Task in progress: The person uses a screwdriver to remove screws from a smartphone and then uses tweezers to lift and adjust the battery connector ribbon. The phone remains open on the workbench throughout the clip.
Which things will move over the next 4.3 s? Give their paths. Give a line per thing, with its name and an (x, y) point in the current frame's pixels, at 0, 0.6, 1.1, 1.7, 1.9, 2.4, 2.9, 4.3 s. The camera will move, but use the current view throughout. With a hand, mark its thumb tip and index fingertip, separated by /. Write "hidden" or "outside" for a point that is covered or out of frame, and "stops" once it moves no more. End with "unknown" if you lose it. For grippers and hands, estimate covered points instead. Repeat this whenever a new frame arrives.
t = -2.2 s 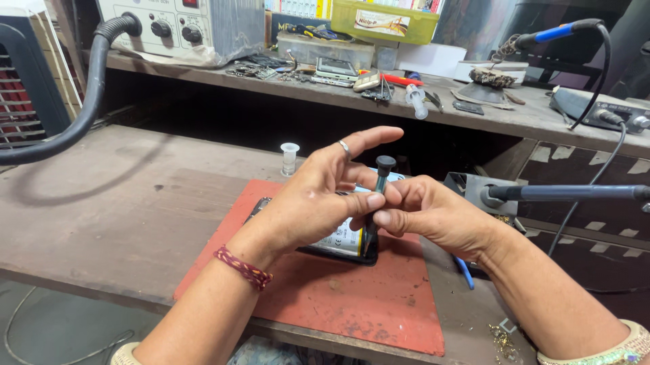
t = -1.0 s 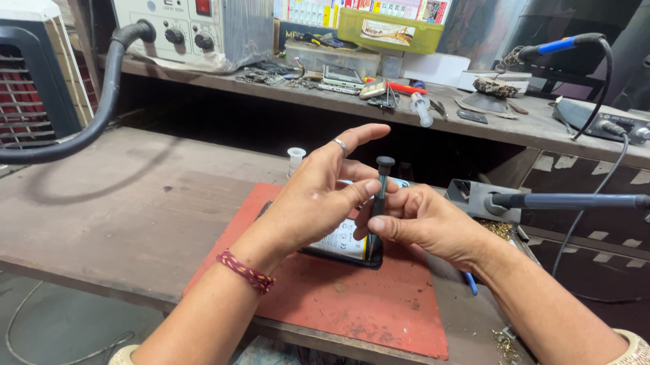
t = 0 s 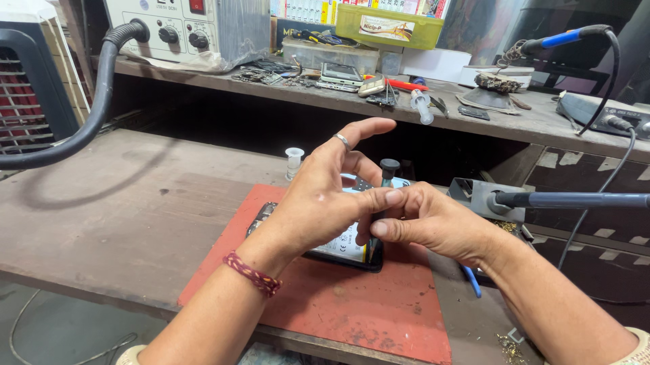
left hand: (394, 197)/(390, 122) (387, 190)/(399, 131) (387, 196)/(398, 127) (399, 203)/(386, 117) (395, 210)/(397, 128) (394, 197)/(406, 140) (391, 200)/(394, 144) (394, 209)/(410, 125)
right hand: (375, 231)/(363, 229) (378, 229)/(363, 227) (375, 238)/(370, 235) (382, 229)/(367, 209) (379, 235)/(375, 216) (377, 232)/(366, 215) (385, 228)/(370, 221) (377, 233)/(375, 216)

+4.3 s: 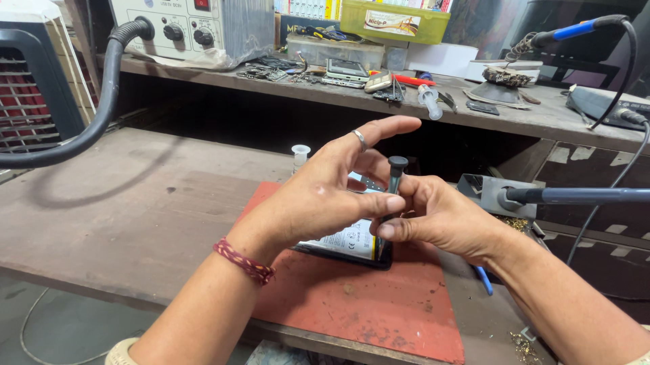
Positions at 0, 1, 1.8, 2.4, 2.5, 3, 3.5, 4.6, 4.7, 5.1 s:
black and teal precision screwdriver: (389, 206) (390, 207) (393, 207) (407, 192) (401, 197) (393, 204) (390, 210) (388, 206) (386, 207) (393, 209)
left hand: (401, 206)/(417, 120) (368, 248)/(374, 196) (359, 271)/(379, 212) (361, 272)/(379, 221) (357, 271)/(373, 219) (360, 270)/(373, 220) (359, 270)/(375, 221) (389, 180)/(383, 177) (384, 184)/(378, 186) (403, 195)/(387, 181)
right hand: (383, 231)/(381, 214) (389, 226)/(378, 220) (383, 231)/(374, 206) (388, 213)/(383, 191) (385, 220)/(378, 194) (381, 227)/(376, 206) (379, 239)/(370, 209) (388, 229)/(372, 211) (390, 225)/(371, 216) (386, 232)/(374, 213)

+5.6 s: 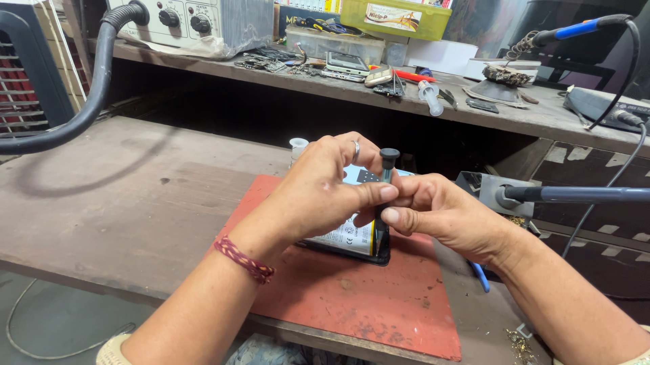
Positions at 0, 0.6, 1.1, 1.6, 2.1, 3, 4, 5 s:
black and teal precision screwdriver: (383, 203) (388, 207) (391, 205) (392, 203) (389, 201) (390, 202) (400, 190) (414, 170)
left hand: (394, 189)/(373, 181) (410, 193)/(379, 181) (408, 202)/(388, 171) (390, 187)/(388, 191) (393, 184)/(391, 177) (395, 184)/(404, 191) (391, 201)/(392, 164) (352, 259)/(375, 196)
right hand: (389, 217)/(370, 210) (384, 225)/(378, 208) (387, 229)/(376, 202) (391, 228)/(378, 221) (383, 219)/(372, 218) (390, 220)/(379, 198) (396, 208)/(387, 194) (403, 183)/(402, 176)

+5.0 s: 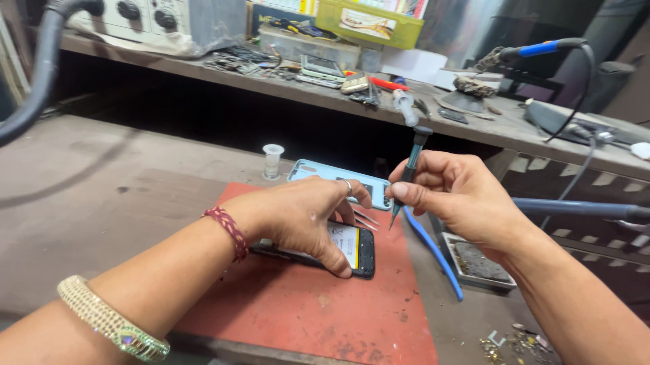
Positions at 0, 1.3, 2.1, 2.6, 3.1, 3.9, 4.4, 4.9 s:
black and teal precision screwdriver: (406, 177) (451, 172) (456, 189) (448, 192) stops
opened black smartphone with exposed battery: (310, 243) (349, 216) (365, 221) stops
left hand: (338, 277)/(363, 204) (375, 256)/(416, 183) (384, 263)/(430, 184) stops
right hand: (395, 192)/(392, 183) (443, 183)/(435, 169) (448, 199)/(449, 189) (441, 201)/(440, 189) (437, 204)/(434, 190) (429, 209)/(437, 197) (423, 204)/(440, 196) (427, 207)/(429, 200)

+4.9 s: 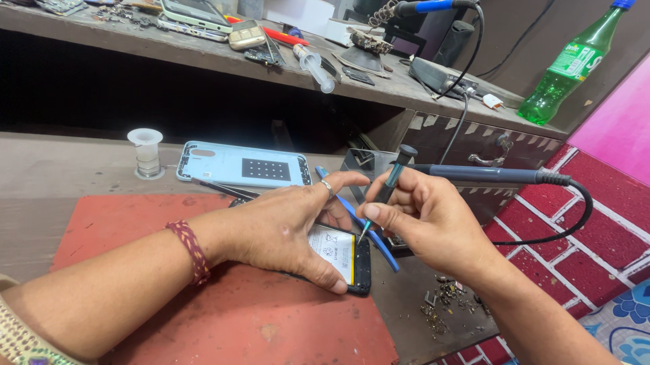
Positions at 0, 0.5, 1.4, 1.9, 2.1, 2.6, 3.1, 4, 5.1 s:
black and teal precision screwdriver: (384, 194) (375, 192) (367, 180) (354, 174) (346, 178) (338, 183) (337, 186) stops
opened black smartphone with exposed battery: (303, 250) (306, 251) (283, 253) (260, 259) (265, 265) stops
left hand: (335, 294)/(365, 183) (338, 294)/(369, 179) (315, 290)/(351, 170) (306, 288)/(332, 162) (315, 259)/(338, 144) (306, 276)/(336, 167) (305, 276)/(337, 168) (307, 279)/(337, 170) (348, 175)/(354, 175)
right hand: (366, 211)/(365, 200) (355, 208)/(360, 197) (356, 185)/(350, 178) (341, 187)/(335, 182) (334, 192)/(328, 183) (331, 198)/(321, 189) (328, 201)/(321, 192) (328, 204)/(324, 194) (334, 199)/(314, 187)

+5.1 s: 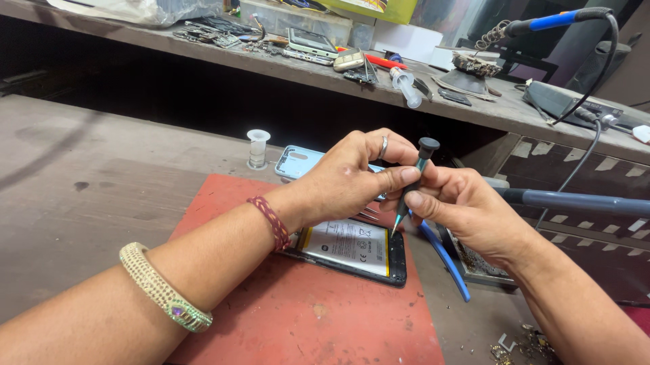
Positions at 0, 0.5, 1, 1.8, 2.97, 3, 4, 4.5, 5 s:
black and teal precision screwdriver: (410, 188) (410, 189) (408, 185) (408, 189) (425, 180) (426, 182) (426, 227) (435, 255) (435, 255)
left hand: (421, 170)/(430, 175) (420, 177)/(409, 169) (416, 176)/(402, 170) (422, 188)/(407, 177) (405, 189)/(402, 188) (406, 192)/(401, 191) (396, 188)/(392, 187) (367, 169)/(378, 167) (357, 165)/(364, 160)
right hand: (407, 199)/(390, 187) (409, 203)/(387, 193) (407, 201)/(390, 191) (409, 207)/(399, 202) (420, 192)/(420, 193) (422, 193)/(423, 195) (420, 244)/(421, 211) (385, 208)/(384, 192) (366, 210)/(367, 205)

